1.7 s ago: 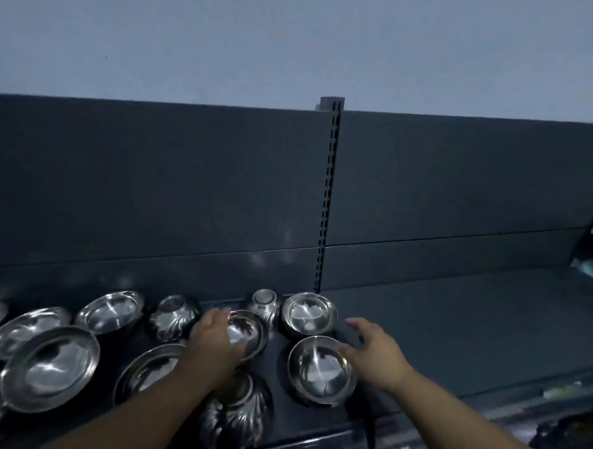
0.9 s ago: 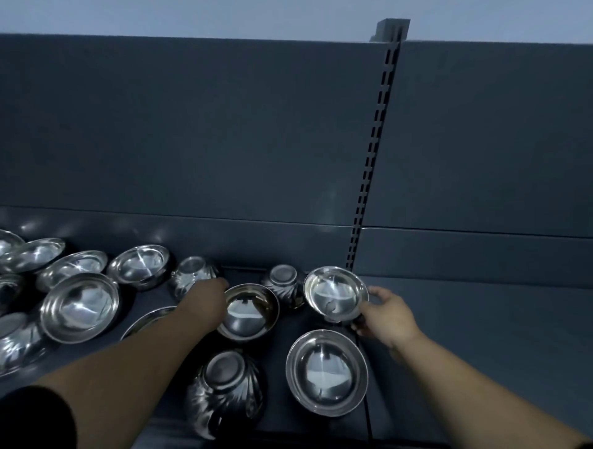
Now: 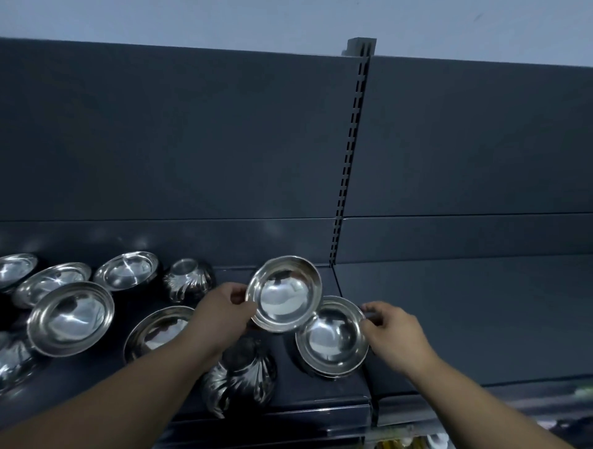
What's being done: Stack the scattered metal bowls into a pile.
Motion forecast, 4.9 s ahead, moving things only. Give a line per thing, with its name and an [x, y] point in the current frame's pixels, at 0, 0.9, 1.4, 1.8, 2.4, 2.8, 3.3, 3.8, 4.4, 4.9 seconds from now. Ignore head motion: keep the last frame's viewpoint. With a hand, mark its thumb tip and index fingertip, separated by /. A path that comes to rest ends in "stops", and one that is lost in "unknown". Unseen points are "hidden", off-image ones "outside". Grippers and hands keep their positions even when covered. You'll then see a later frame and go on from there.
steel bowl: [329, 369] [322, 345] [312, 324] [307, 325] [311, 323] hidden hidden hidden hidden hidden
steel bowl: [332, 336] [321, 338] [313, 317] [310, 318] hidden hidden hidden hidden hidden hidden
steel bowl: [284, 293] [319, 306] [313, 289] [312, 288] [317, 287] [317, 287] [317, 287] hidden hidden hidden
steel bowl: [239, 380] [239, 380] [239, 380] [245, 369] [275, 293] [311, 281] stops
left hand: [258, 306]/[256, 293] [289, 307]/[291, 296] [274, 384]/[270, 319] [253, 394]/[262, 319] [292, 306]/[279, 262] [299, 240]/[287, 232] [285, 285]/[286, 272] [288, 282]/[293, 270] [241, 308]/[231, 280] [50, 339]/[42, 295]
right hand: [360, 319]/[355, 311] [355, 298]/[344, 306] [334, 296]/[339, 287] [329, 293]/[338, 285] [315, 296]/[311, 259] [331, 247]/[327, 246] [338, 261]/[337, 270] [346, 264]/[334, 262] [302, 354]/[306, 339] [177, 336]/[208, 315]

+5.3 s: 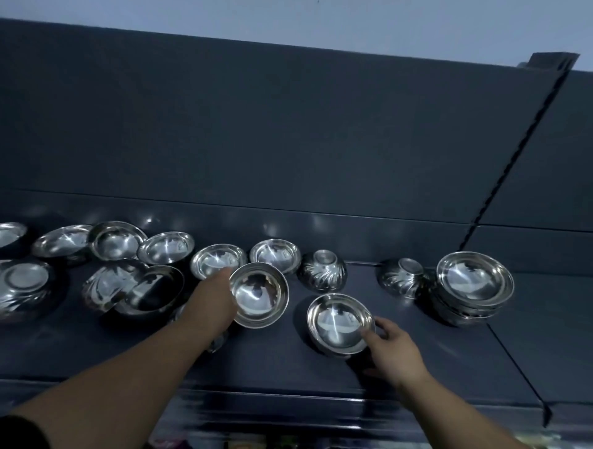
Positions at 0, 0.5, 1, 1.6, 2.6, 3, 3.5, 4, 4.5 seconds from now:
steel bowl: [339, 324] [340, 323] [345, 337] [319, 329] [319, 329] [319, 329] [319, 329] hidden hidden
steel bowl: [258, 295] [266, 296] [319, 307] [299, 305] [306, 313] stops
steel bowl: [323, 270] [323, 270] [323, 270] [324, 268] [353, 263] [353, 255] [359, 255] [362, 256] [326, 270]
steel bowl: [275, 256] [275, 256] [275, 256] [275, 256] [275, 256] [275, 256] [283, 248] [290, 250] [302, 303]
left hand: [231, 290]/[238, 273] [240, 289]/[243, 271] [297, 303]/[295, 291] [278, 300]/[274, 287] [279, 287]/[276, 283] [275, 271]/[264, 258] [274, 254]/[263, 242] [269, 259]/[263, 236] [288, 290]/[284, 282]
right hand: [359, 327]/[365, 319] [359, 329]/[364, 309] [367, 321]/[356, 312] [335, 284]/[337, 259] [352, 263]/[354, 251] [371, 239]/[347, 259] [373, 244]/[356, 258] [385, 236]/[360, 252] [353, 251]/[345, 273]

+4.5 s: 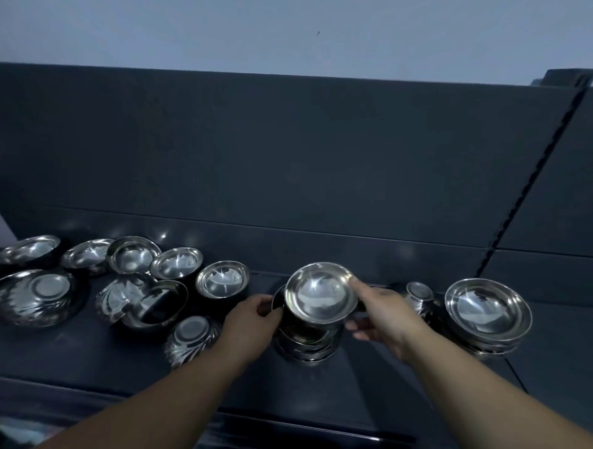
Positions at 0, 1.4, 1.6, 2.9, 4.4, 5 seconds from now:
steel bowl: [419, 299] [416, 296] [384, 307] [299, 359] [263, 359] [263, 359]
steel bowl: [322, 293] [328, 275] stops
steel bowl: [298, 326] [330, 301] [329, 300] hidden hidden hidden
steel bowl: [192, 340] [192, 340] [192, 340] [192, 340] [192, 346] [185, 316]
left hand: [282, 311]/[280, 303] [321, 297]/[302, 278] [315, 305]/[295, 286] [268, 355]/[273, 352] [199, 377]/[186, 310] [127, 304]/[117, 275]
right hand: [348, 275]/[341, 297] [379, 318]/[398, 288] [362, 328]/[370, 299] [321, 339]/[316, 342] [233, 359]/[233, 321] [212, 297]/[215, 312]

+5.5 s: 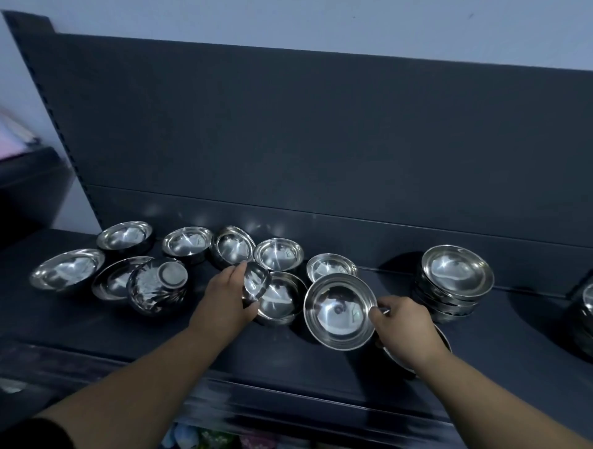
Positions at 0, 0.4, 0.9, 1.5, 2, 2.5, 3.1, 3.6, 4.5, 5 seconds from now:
steel bowl: [340, 311] [340, 305] [416, 316] [435, 348] [424, 359] hidden hidden hidden hidden hidden
steel bowl: [252, 281] [237, 273] [320, 248] [416, 297] [418, 323] [400, 316] [404, 344] hidden hidden hidden
steel bowl: [279, 297] [279, 297] [279, 297] [279, 297] [285, 293] [281, 294] [396, 309] [456, 321] stops
left hand: [260, 302]/[242, 261] [245, 284]/[230, 255] [325, 246]/[300, 224] [392, 288]/[401, 293] [303, 307]/[259, 280] [273, 306]/[268, 308] [369, 303]/[370, 302] [430, 316]/[429, 312] [255, 305]/[238, 286] [268, 268]/[253, 261]
right hand: [374, 309]/[371, 323] [374, 306]/[369, 321] [454, 312]/[457, 336] [465, 294]/[463, 322] [444, 308]/[444, 322] [426, 309]/[422, 314] [447, 307]/[432, 324] [495, 324]/[483, 330] [334, 300]/[340, 272] [321, 281]/[343, 269]

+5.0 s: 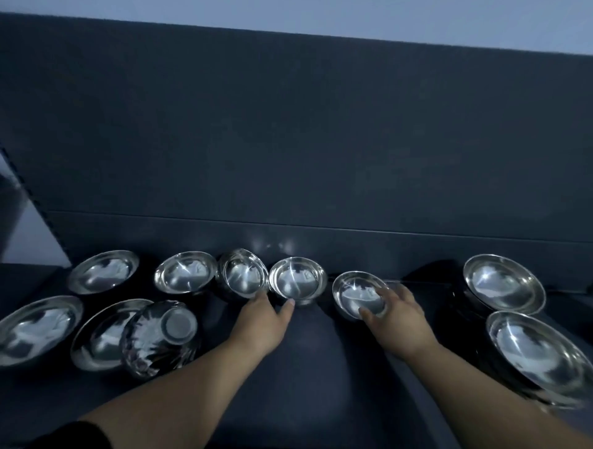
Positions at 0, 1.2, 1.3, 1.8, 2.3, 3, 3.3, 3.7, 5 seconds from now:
steel bowl: [359, 295] [327, 301] [322, 304] [310, 310] [311, 341] [311, 341] [311, 341] hidden hidden
steel bowl: [297, 280] [312, 341] [312, 341] [312, 341] hidden hidden hidden hidden hidden
steel bowl: [243, 274] [245, 273] [244, 273] [252, 258] [286, 293] [291, 304] [309, 294] [314, 311] [360, 310]
steel bowl: [160, 339] [160, 339] [160, 339] [160, 339] [160, 339] [187, 327] [217, 315] [282, 285] [352, 283]
left hand: [290, 299]/[268, 289] [255, 287]/[252, 310] [245, 279]/[246, 298] [240, 278]/[245, 272] [260, 305]/[265, 306] [207, 328]/[159, 296] [229, 307]/[209, 279] [292, 314]/[298, 285] [341, 328]/[310, 280]
right hand: [356, 309]/[372, 289] [351, 312]/[346, 288] [345, 311]/[342, 287] [336, 313]/[329, 287] [315, 284]/[311, 292] [321, 298]/[316, 308] [339, 286]/[335, 296] [336, 293]/[342, 309] [374, 361]/[375, 337]

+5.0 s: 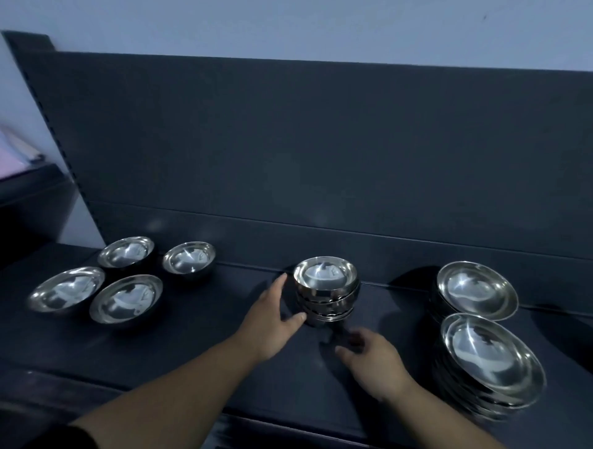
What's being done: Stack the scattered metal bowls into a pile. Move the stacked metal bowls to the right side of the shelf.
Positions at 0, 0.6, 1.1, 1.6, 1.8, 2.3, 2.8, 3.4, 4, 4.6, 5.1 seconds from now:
steel bowl: [189, 258] [189, 258] [189, 258] [189, 258] [189, 258] [189, 258] [189, 259] [200, 266] [169, 243] [134, 286] [144, 291]
steel bowl: [126, 253] [126, 253] [126, 253] [126, 253] [126, 253] [126, 253] [126, 253] [117, 249] [116, 287] [111, 312] [116, 323]
steel bowl: [126, 300] [126, 300] [126, 300] [154, 292] [159, 280] [150, 301] [162, 321] [162, 321] [162, 321] [159, 330] [167, 339]
steel bowl: [66, 290] [66, 290] [65, 291] [77, 298] [108, 305] [113, 328] [106, 330] [106, 330] [106, 330] [110, 328] [116, 336]
left hand: [306, 314]/[286, 270] [116, 324]/[98, 293] [41, 300]/[29, 274] [59, 305]/[60, 291] [89, 311]/[95, 294] [105, 295]/[113, 288] [97, 268]/[96, 281] [93, 259]/[102, 259] [89, 285]/[96, 289] [84, 277]/[98, 281] [85, 277]/[119, 287]
right hand: [335, 348]/[344, 330] [206, 341]/[218, 311] [135, 295]/[172, 277] [162, 291]/[163, 292] [166, 276]/[165, 278] [146, 285]/[154, 287] [185, 266]/[189, 280] [196, 275]/[206, 277] [176, 244]/[173, 255] [138, 261]/[158, 282] [155, 277]/[149, 293]

